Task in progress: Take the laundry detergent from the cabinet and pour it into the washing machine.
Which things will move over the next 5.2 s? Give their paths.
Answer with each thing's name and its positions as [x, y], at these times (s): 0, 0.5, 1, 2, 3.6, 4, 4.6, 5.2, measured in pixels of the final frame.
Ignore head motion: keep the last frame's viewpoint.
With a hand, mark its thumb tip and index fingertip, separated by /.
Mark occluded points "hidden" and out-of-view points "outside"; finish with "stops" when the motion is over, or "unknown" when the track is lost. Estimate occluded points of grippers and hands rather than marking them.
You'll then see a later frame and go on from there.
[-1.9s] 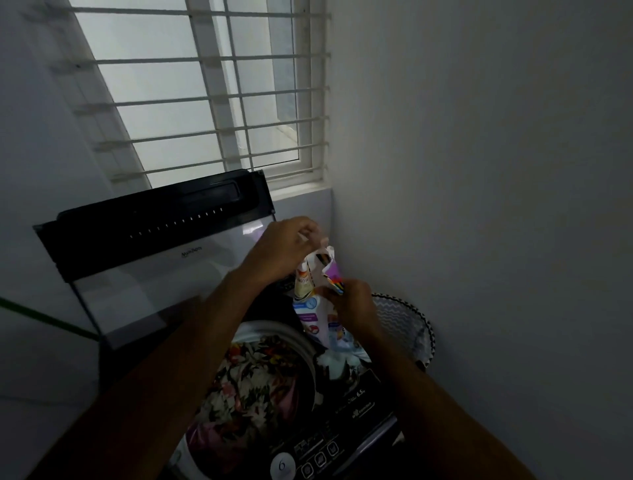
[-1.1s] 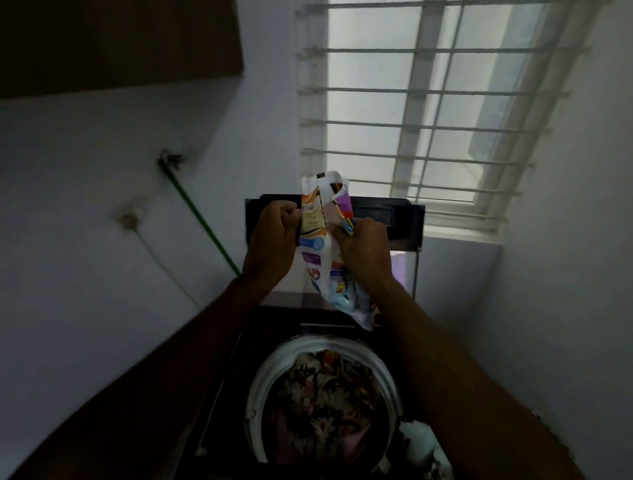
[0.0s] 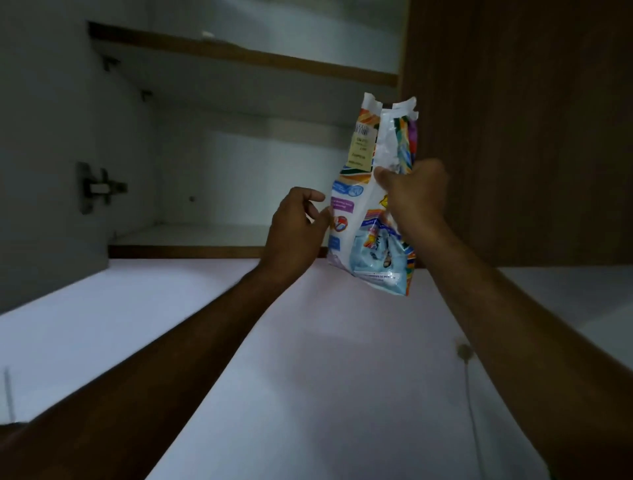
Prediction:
colorful detergent bag: [373, 198] [283, 149] [162, 165] [112, 148] hidden hidden hidden hidden
wooden cabinet door: [44, 148] [44, 148] [44, 148] [44, 148] hidden hidden outside [211, 35]
left hand: [332, 207]/[321, 198] [240, 178]/[238, 175] [185, 188]/[176, 180] [163, 163]/[165, 146] unknown
right hand: [374, 165]/[386, 168] [288, 133]/[298, 130] [171, 148]/[186, 155] [198, 159]/[195, 158] unknown

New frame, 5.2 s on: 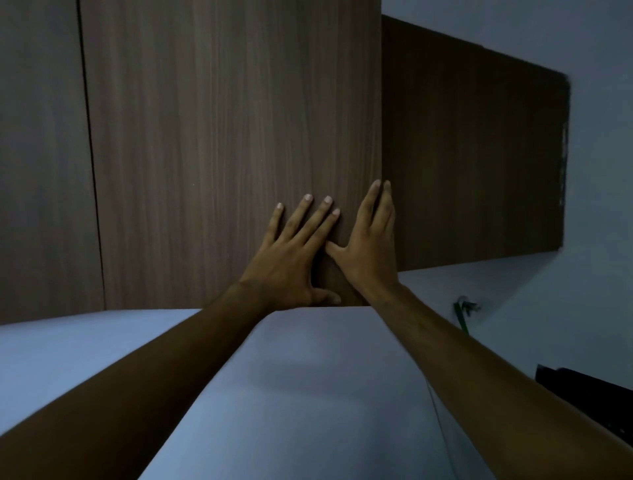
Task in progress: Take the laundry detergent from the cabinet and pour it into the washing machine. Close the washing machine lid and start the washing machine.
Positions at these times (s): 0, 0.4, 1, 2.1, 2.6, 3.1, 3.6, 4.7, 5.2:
wooden cabinet door: [237, 146] [231, 155] [223, 170] [233, 197] [233, 197] [233, 197] hidden hidden hidden
folding washing machine lid: [591, 401] [591, 401] [591, 401] [591, 401] [591, 401] [591, 401] [591, 401] outside outside
left hand: [342, 297]/[333, 212] [337, 298]/[324, 216] [329, 268]/[314, 214] [348, 270]/[338, 225] [427, 310]/[429, 287] [554, 370]/[564, 351] outside outside outside
right hand: [318, 237]/[379, 183] [315, 232]/[362, 197] [309, 231]/[339, 204] [340, 252]/[341, 233] [450, 297]/[445, 284] [625, 369]/[620, 351] outside outside outside

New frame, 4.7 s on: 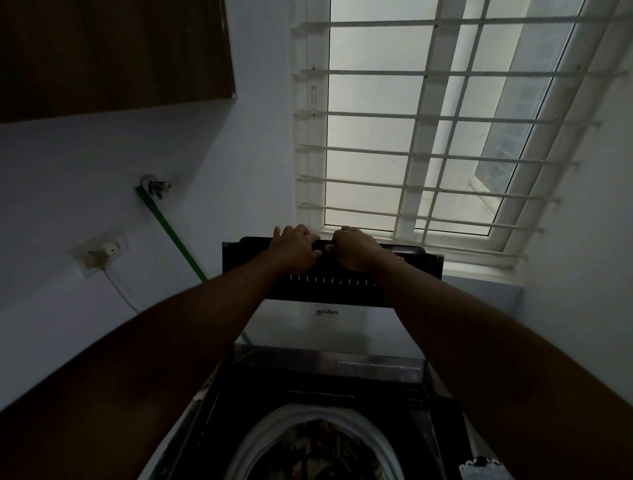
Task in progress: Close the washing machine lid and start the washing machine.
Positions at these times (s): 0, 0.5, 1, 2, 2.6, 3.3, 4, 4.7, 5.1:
folding washing machine lid: [330, 307] [323, 328] [318, 348] [311, 457] [315, 463] [316, 460] stops
left hand: [322, 250]/[318, 236] [300, 261]/[311, 261] [298, 301]/[307, 296] outside outside outside outside [39, 368]/[46, 349] [2, 321]/[1, 295]
right hand: [328, 245]/[337, 243] [315, 269]/[327, 275] [308, 308]/[325, 311] outside outside outside outside [108, 373]/[154, 356] [95, 323]/[122, 305]

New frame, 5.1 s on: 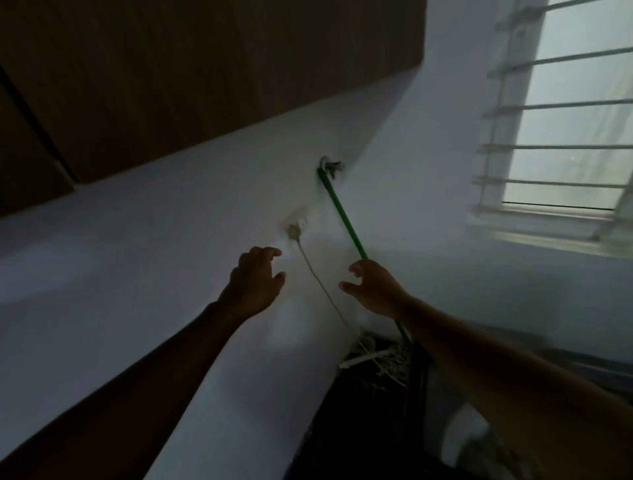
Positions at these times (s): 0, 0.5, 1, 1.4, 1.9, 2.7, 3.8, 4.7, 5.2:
left hand: [285, 273]/[279, 253] [269, 243]/[270, 224] [284, 251]/[286, 221] [290, 242]/[289, 216] [292, 242]/[291, 215] [301, 240]/[288, 212] [378, 309]/[360, 267] outside outside
right hand: [339, 283]/[351, 270] [294, 252]/[303, 237] [292, 232]/[295, 228] [287, 230]/[298, 225] [289, 238]/[302, 225] [315, 245]/[318, 220] [393, 312]/[401, 270] outside outside

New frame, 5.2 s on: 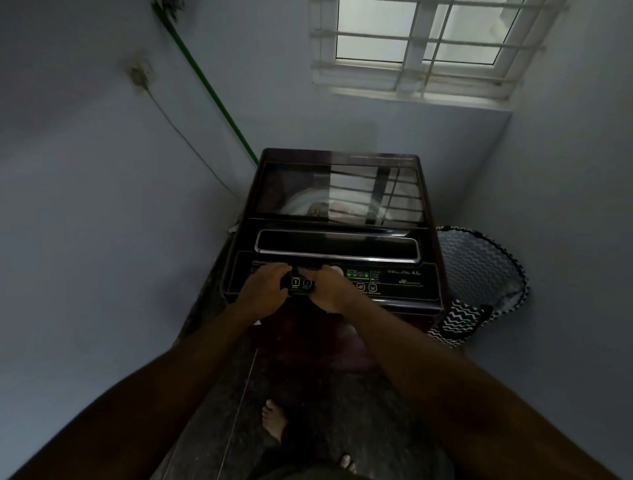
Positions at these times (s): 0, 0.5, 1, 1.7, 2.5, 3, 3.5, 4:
right hand: [313, 292]/[303, 267] [302, 319]/[299, 277] [302, 317]/[300, 277] [302, 316]/[298, 277] [302, 318]/[298, 277] [303, 311]/[298, 277] stops

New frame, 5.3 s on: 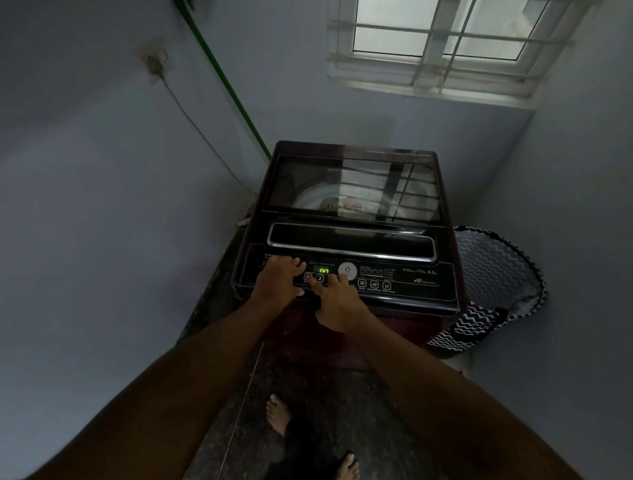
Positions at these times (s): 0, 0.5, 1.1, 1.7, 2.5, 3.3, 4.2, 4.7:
left hand: [303, 291]/[303, 258] [303, 292]/[303, 259] [303, 292]/[303, 259] [303, 292]/[303, 259] [317, 295]/[310, 258] [319, 292]/[314, 259] [320, 291]/[327, 254] [319, 292]/[326, 256]
right hand: [316, 311]/[311, 271] [316, 310]/[311, 272] [317, 310]/[311, 272] [318, 310]/[311, 271] [320, 311]/[323, 273] [321, 307]/[323, 274] [332, 306]/[336, 273] [335, 302]/[336, 272]

